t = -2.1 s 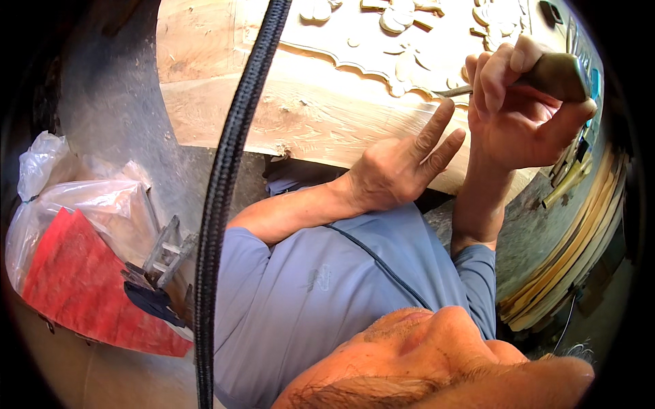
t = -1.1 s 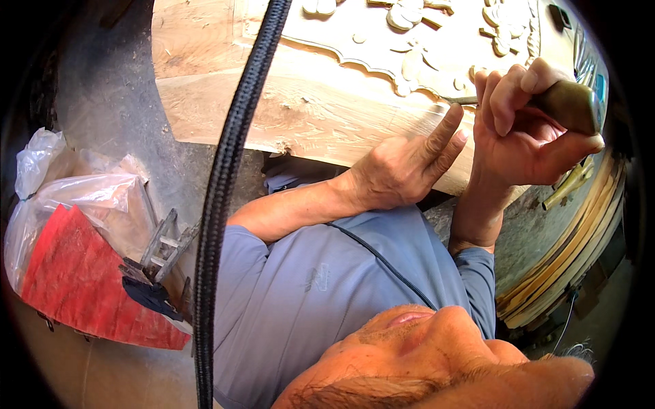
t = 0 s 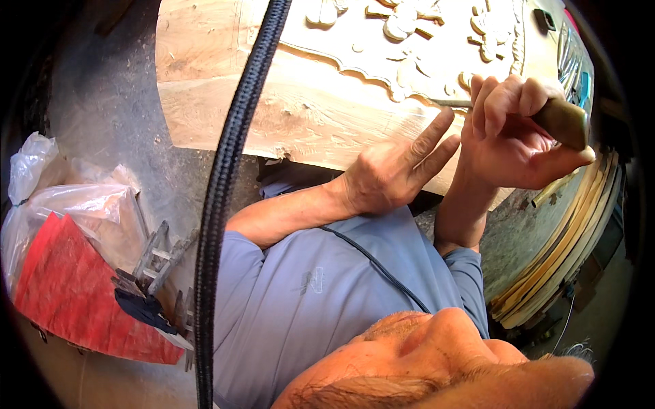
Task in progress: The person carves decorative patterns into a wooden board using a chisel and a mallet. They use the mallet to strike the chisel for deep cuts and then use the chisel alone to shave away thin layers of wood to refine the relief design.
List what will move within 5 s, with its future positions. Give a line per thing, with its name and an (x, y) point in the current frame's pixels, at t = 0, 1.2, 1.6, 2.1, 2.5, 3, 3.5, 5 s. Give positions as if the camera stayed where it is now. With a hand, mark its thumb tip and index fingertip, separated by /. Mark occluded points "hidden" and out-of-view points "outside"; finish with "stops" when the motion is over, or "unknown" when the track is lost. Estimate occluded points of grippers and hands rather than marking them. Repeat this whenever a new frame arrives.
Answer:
wide flat chisel with dark handle: (501, 109) (502, 131) (505, 144) (500, 140) (496, 138) (496, 139) (490, 145) (461, 175)
left hand: (426, 164)/(452, 135) (427, 165)/(452, 146) (425, 171)/(444, 143) (438, 164)/(449, 119) (436, 163)/(448, 119) (436, 162)/(449, 120) (431, 164)/(445, 119) (427, 149)/(450, 130)
right hand: (589, 188)/(524, 112) (589, 207)/(538, 138) (579, 235)/(546, 166) (580, 216)/(542, 161) (579, 218)/(538, 161) (579, 208)/(544, 162) (572, 229)/(543, 167) (461, 188)/(468, 174)

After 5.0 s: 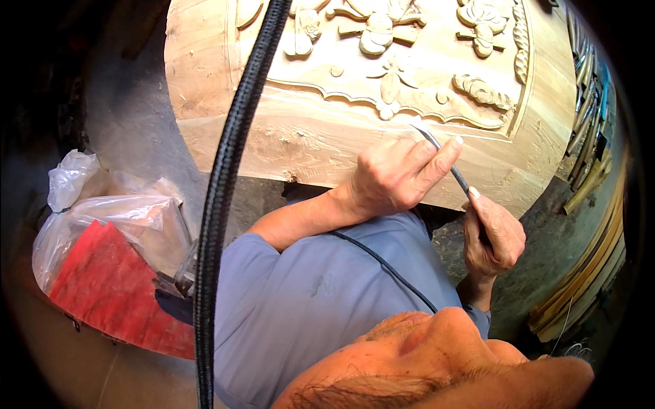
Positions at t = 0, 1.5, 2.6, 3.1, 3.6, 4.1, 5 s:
wide flat chisel with dark handle: (467, 190) (471, 178) (471, 176) (472, 175) (474, 170) (475, 196) (496, 150)
left hand: (429, 164)/(450, 143) (422, 151)/(447, 131) (436, 159)/(458, 136) (439, 156)/(454, 135) (439, 153)/(454, 133) (446, 171)/(461, 155) (454, 137)/(470, 136)
right hand: (471, 203)/(472, 189) (480, 191)/(477, 172) (477, 186)/(474, 174) (478, 185)/(474, 174) (481, 180)/(479, 167) (476, 213)/(481, 195) (523, 199)/(489, 125)

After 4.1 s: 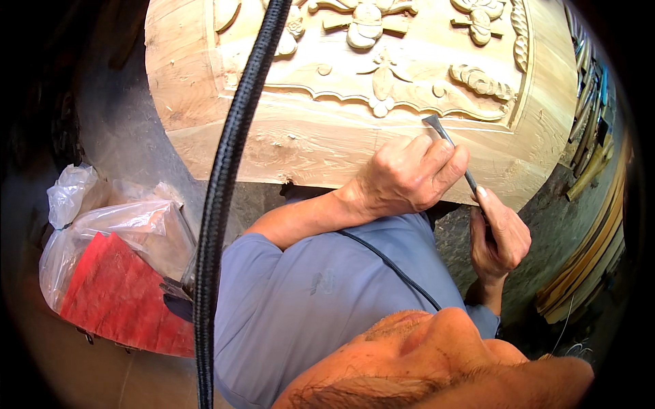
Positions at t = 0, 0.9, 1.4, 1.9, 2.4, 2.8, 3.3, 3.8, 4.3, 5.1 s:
wide flat chisel with dark handle: (475, 189) (499, 155) (430, 72) (427, 86) (402, 59) hidden hidden hidden hidden (411, 65)
left hand: (443, 164)/(458, 148) (450, 130)/(467, 129) (422, 99)/(422, 88) (421, 99)/(416, 91) (405, 73)/(400, 64) (372, 70)/(376, 66) (373, 74)/(378, 71) (373, 67)/(374, 71) (372, 67)/(374, 66) (393, 72)/(389, 66)
right hand: (476, 205)/(480, 188) (526, 210)/(490, 125) outside/(355, 29) (422, 4)/(354, 39) outside/(336, 16) outside/(328, 13) outside/(336, 8) outside/(331, 4) outside outside

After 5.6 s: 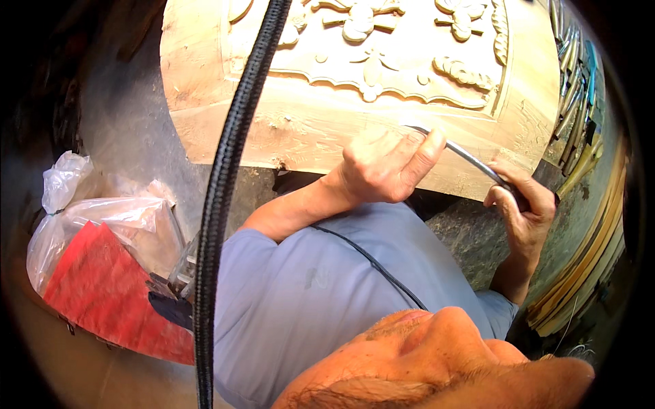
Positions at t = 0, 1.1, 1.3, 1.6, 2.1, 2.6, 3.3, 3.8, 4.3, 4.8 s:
wide flat chisel with dark handle: (487, 171) (485, 157) (486, 152) (487, 145) (488, 141) (485, 138) (488, 142) (493, 139) (492, 129) (492, 124)
left hand: (422, 145)/(436, 127) (437, 146)/(449, 121) (434, 139)/(451, 115) (433, 136)/(449, 109) (433, 134)/(448, 106) (432, 133)/(447, 104) (434, 133)/(448, 107) (437, 132)/(453, 104) (435, 128)/(450, 99) (435, 129)/(452, 98)
right hand: (494, 184)/(493, 162) (501, 171)/(493, 148) (501, 164)/(491, 140) (503, 158)/(493, 136) (505, 155)/(494, 129) (504, 149)/(491, 129) (502, 157)/(493, 133) (509, 151)/(498, 127) (509, 139)/(497, 120) (510, 137)/(497, 117)

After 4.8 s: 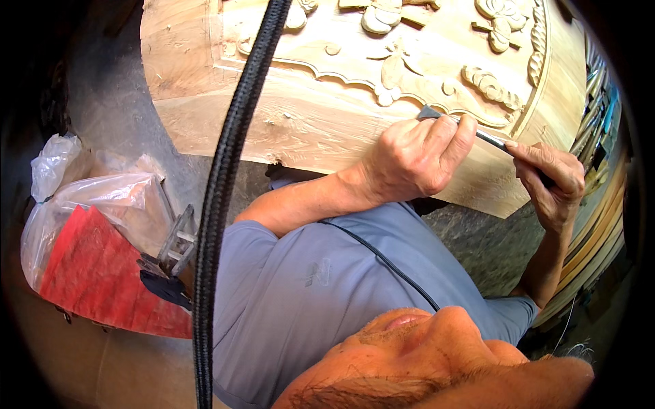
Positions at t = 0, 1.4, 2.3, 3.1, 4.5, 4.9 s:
wide flat chisel with dark handle: (504, 146) (467, 200) (451, 219) (452, 216) (463, 215) (469, 203)
left hand: (445, 138)/(468, 113) (431, 168)/(448, 155) (433, 175)/(446, 165) (435, 171)/(446, 164) (442, 173)/(455, 162) (444, 167)/(460, 156)
right hand: (518, 159)/(510, 140) (468, 213)/(475, 199) (451, 235)/(456, 221) (455, 236)/(460, 219) (462, 230)/(470, 216) (470, 218)/(476, 205)

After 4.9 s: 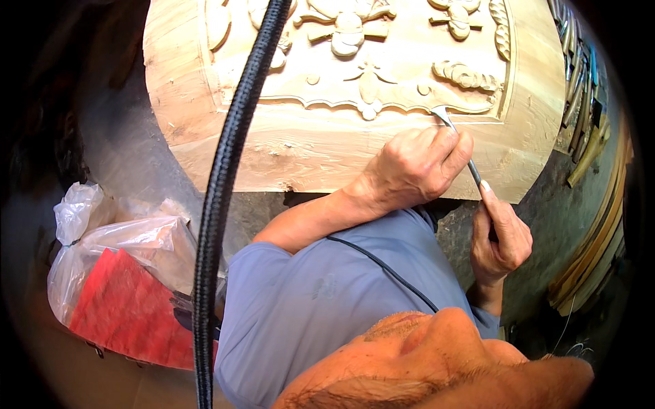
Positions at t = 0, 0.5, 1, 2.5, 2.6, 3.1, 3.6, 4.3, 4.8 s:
wide flat chisel with dark handle: (480, 184) (575, 112) hidden hidden hidden hidden hidden hidden hidden
left hand: (449, 154)/(460, 139) (423, 140)/(440, 129) (415, 142)/(431, 136) (430, 147)/(446, 142) (429, 147)/(445, 142) (428, 147)/(442, 141) (431, 148)/(444, 142) (430, 151)/(443, 144) (436, 155)/(452, 147)
right hand: (486, 201)/(487, 183) (576, 128)/(575, 116) (592, 82)/(584, 84) unknown

